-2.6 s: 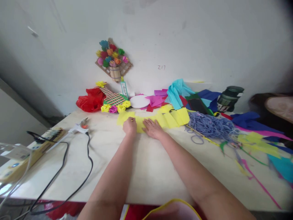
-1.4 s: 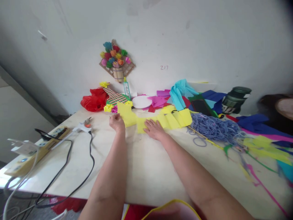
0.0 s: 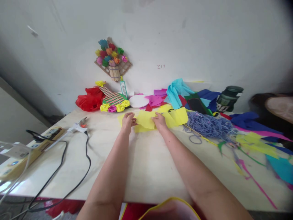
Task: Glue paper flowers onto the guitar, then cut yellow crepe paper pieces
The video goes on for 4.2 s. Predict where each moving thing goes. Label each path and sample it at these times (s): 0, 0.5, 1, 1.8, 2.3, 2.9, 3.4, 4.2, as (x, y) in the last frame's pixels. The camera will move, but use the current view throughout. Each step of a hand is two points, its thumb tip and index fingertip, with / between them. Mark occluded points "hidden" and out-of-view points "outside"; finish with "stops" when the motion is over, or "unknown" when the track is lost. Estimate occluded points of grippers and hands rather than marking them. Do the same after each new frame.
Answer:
left hand: (136, 114)/(133, 114) (138, 122)/(135, 118) (138, 124)/(136, 120) (136, 125)/(134, 121) stops
right hand: (152, 118)/(154, 112) (152, 119)/(151, 114) (150, 120)/(148, 118) (151, 123)/(147, 120) (150, 123)/(147, 120) stops

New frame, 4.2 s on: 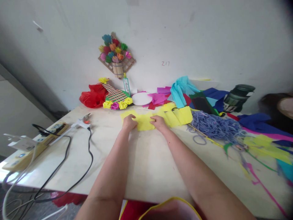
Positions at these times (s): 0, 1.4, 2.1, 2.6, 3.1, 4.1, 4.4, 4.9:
left hand: (136, 124)/(135, 118) (151, 124)/(150, 119) (152, 126)/(151, 119) (146, 120)/(146, 113) (143, 119)/(144, 109) (153, 125)/(151, 119) (153, 125)/(151, 119) (147, 125)/(149, 119)
right hand: (151, 122)/(149, 118) (152, 121)/(150, 118) (153, 118)/(153, 115) (146, 117)/(146, 114) (145, 125)/(145, 119) (156, 122)/(155, 117) (155, 122)/(155, 116) (150, 123)/(149, 118)

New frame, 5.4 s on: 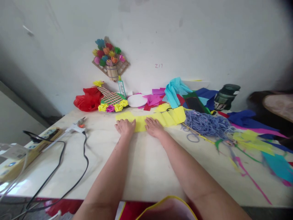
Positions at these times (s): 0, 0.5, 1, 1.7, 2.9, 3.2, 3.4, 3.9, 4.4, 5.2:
left hand: (134, 120)/(129, 123) (137, 124)/(133, 126) (135, 123)/(132, 122) (135, 123)/(134, 124) (137, 123)/(134, 122) (138, 121)/(135, 121) (140, 120)/(137, 118) (140, 120)/(138, 116) (142, 123)/(142, 118) (143, 124)/(143, 119)

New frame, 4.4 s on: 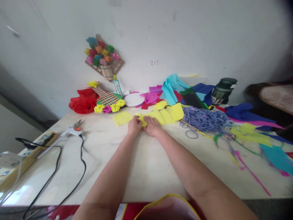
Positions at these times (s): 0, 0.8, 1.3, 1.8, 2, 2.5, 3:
left hand: (140, 123)/(140, 117) (141, 123)/(141, 118) (141, 121)/(134, 122) (143, 122)/(139, 122) (142, 121)/(139, 119) (142, 120)/(141, 120) (142, 117)/(140, 117)

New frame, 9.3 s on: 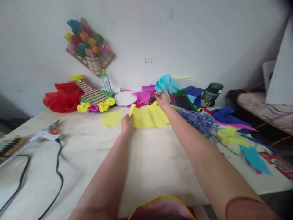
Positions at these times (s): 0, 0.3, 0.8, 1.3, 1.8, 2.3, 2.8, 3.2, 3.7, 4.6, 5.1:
long yellow crepe paper strip: (151, 116) (151, 115) (151, 112) (150, 113) (149, 113) (145, 112) stops
black-handled scissors: (156, 97) (150, 108) (145, 116) (149, 116) (155, 109) (148, 116) (151, 127) (146, 125) (142, 124) stops
right hand: (156, 96)/(154, 93) (151, 109)/(146, 107) (146, 117)/(142, 115) (148, 119)/(147, 114) (152, 113)/(154, 109) (149, 118)/(146, 119) (152, 128)/(151, 132) (145, 125)/(145, 130) (141, 124)/(141, 128) stops

